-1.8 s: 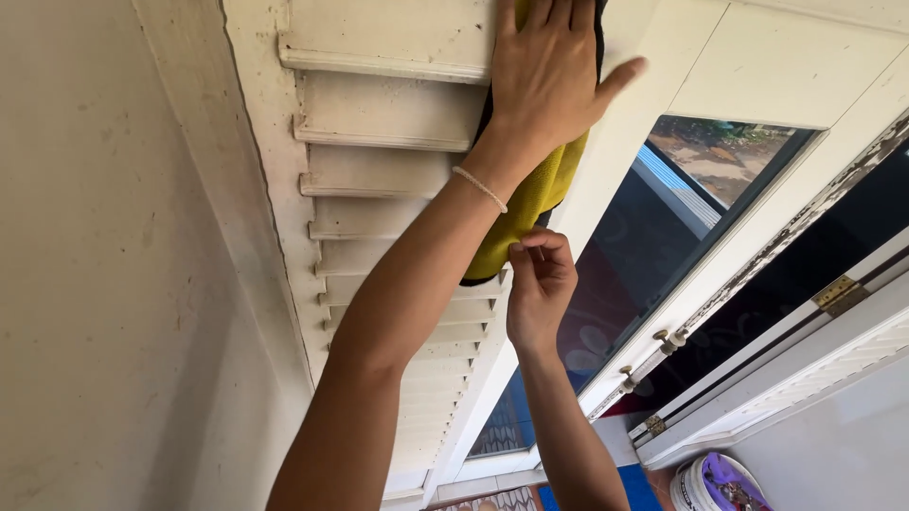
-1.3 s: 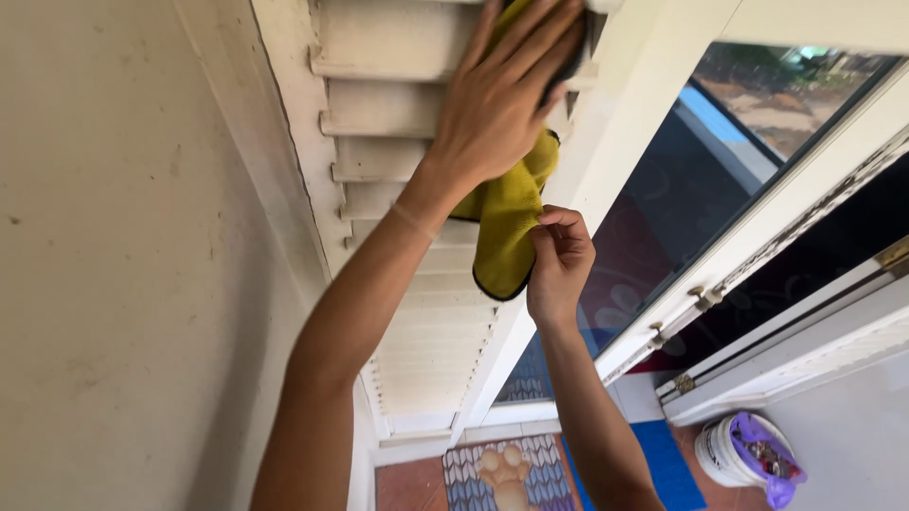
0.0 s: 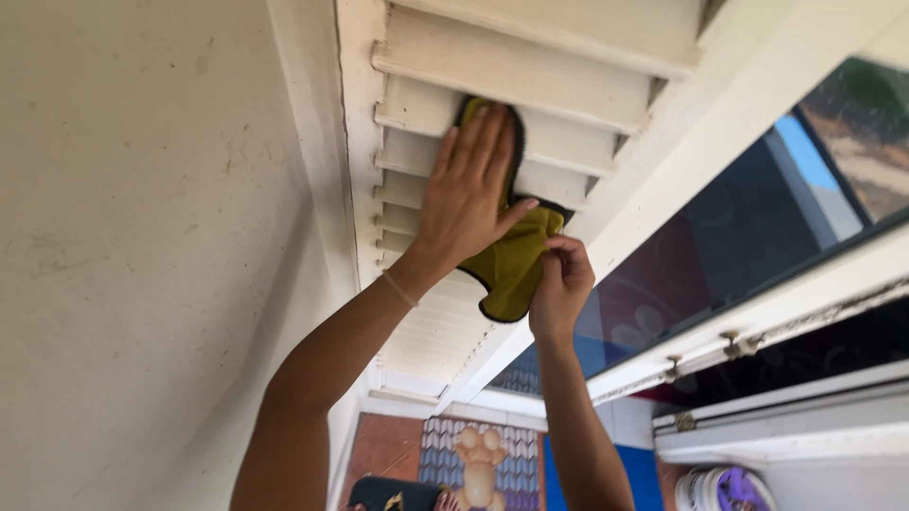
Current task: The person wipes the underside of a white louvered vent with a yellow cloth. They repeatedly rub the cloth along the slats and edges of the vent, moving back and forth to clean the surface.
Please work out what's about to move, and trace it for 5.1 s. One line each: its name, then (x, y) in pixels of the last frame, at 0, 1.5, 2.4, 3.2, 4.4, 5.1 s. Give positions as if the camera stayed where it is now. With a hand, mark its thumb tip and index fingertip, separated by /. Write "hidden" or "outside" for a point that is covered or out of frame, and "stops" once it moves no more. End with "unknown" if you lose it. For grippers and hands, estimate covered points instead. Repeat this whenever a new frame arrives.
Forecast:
yellow and dark gray cleaning cloth: (507, 238) (390, 358) (420, 389) (429, 321) (422, 305) (426, 288)
left hand: (543, 193)/(520, 120) (415, 344)/(417, 330) (402, 391)/(400, 378) (404, 342)/(401, 343) (396, 340)/(398, 344) (377, 298)/(378, 294)
right hand: (547, 255)/(545, 246) (411, 368)/(422, 344) (476, 395)/(477, 406) (482, 321)/(485, 310) (408, 322)/(401, 318) (379, 265)/(409, 268)

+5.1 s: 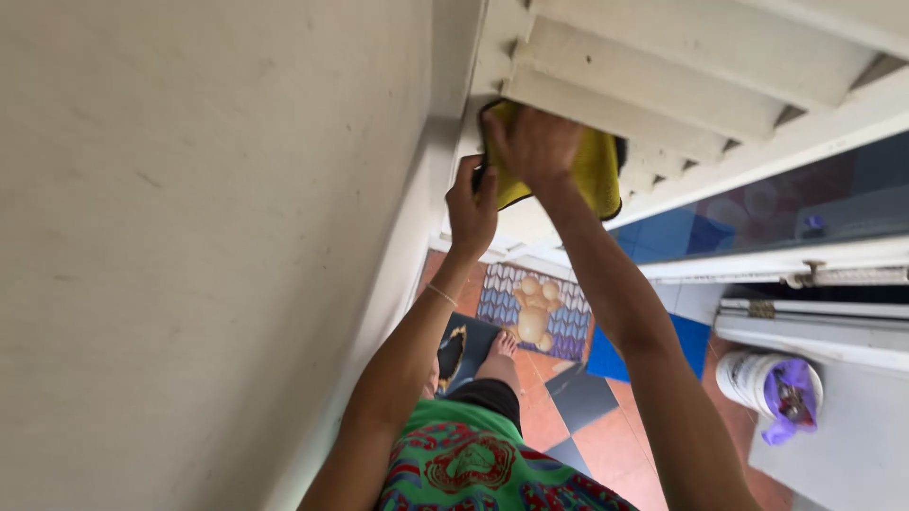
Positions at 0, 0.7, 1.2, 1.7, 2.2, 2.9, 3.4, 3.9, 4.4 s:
yellow and dark gray cleaning cloth: (557, 159) (577, 206) (596, 137) (573, 140) (624, 176) (599, 104) (696, 114) (610, 68) (608, 94)
left hand: (493, 167)/(494, 161) (545, 198)/(551, 191) (501, 153)/(509, 145) (504, 160)/(511, 156) (598, 172)/(603, 163) (512, 128)/(523, 127) (609, 154)/(620, 146) (489, 69)/(508, 68) (525, 113)/(543, 112)
right hand: (494, 117)/(532, 124) (629, 183)/(655, 184) (514, 95)/(559, 86) (537, 129)/(521, 115) (664, 136)/(722, 128) (538, 64)/(539, 44) (667, 94)/(749, 77) outside (578, 29)/outside

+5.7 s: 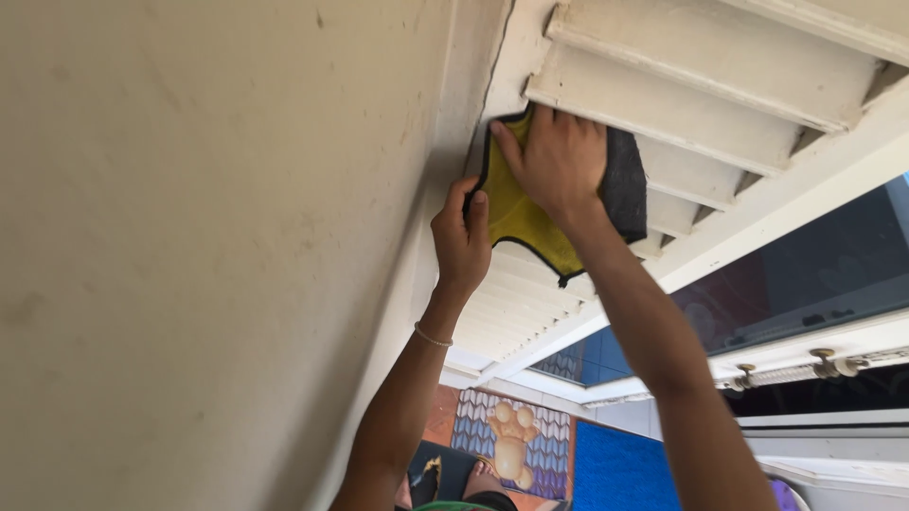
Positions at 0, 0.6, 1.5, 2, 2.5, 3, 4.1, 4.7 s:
yellow and dark gray cleaning cloth: (557, 196) (579, 234) (575, 216) (614, 240) (783, 199) (715, 258) (662, 299) (659, 286)
left hand: (480, 196)/(488, 186) (529, 221)/(544, 213) (493, 206)/(494, 197) (700, 153)/(721, 112) (903, 132)/(862, 77) (722, 185)/(787, 167) (650, 246)/(663, 211) (654, 241)/(691, 232)
right hand: (494, 125)/(539, 110) (602, 194)/(644, 162) (562, 178)/(583, 169) (688, 286)/(692, 300) (797, 280)/(788, 279) (774, 299)/(772, 304) (718, 314)/(718, 313) (693, 313)/(694, 309)

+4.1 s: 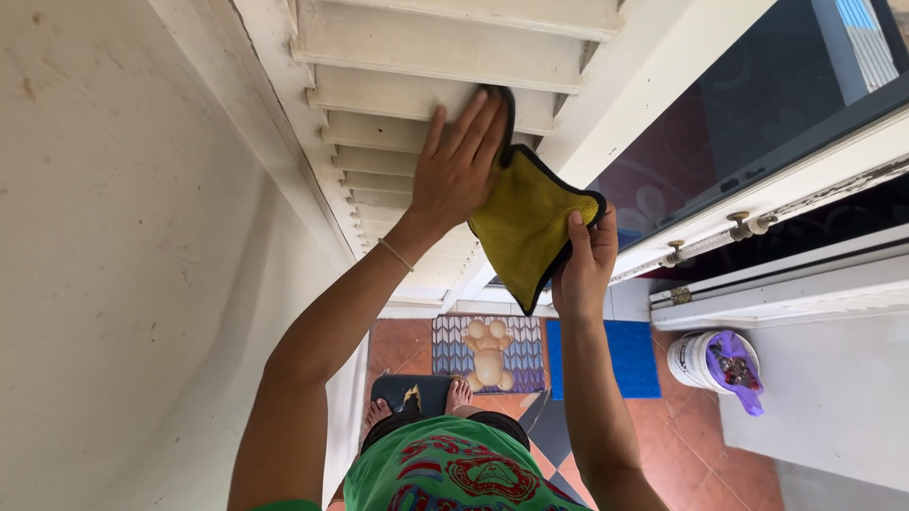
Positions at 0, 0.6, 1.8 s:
left hand: (504, 152)/(509, 107) (518, 144)/(548, 125) (564, 146)/(531, 139)
right hand: (577, 214)/(579, 212) (553, 218)/(555, 214) (562, 255)/(562, 243)

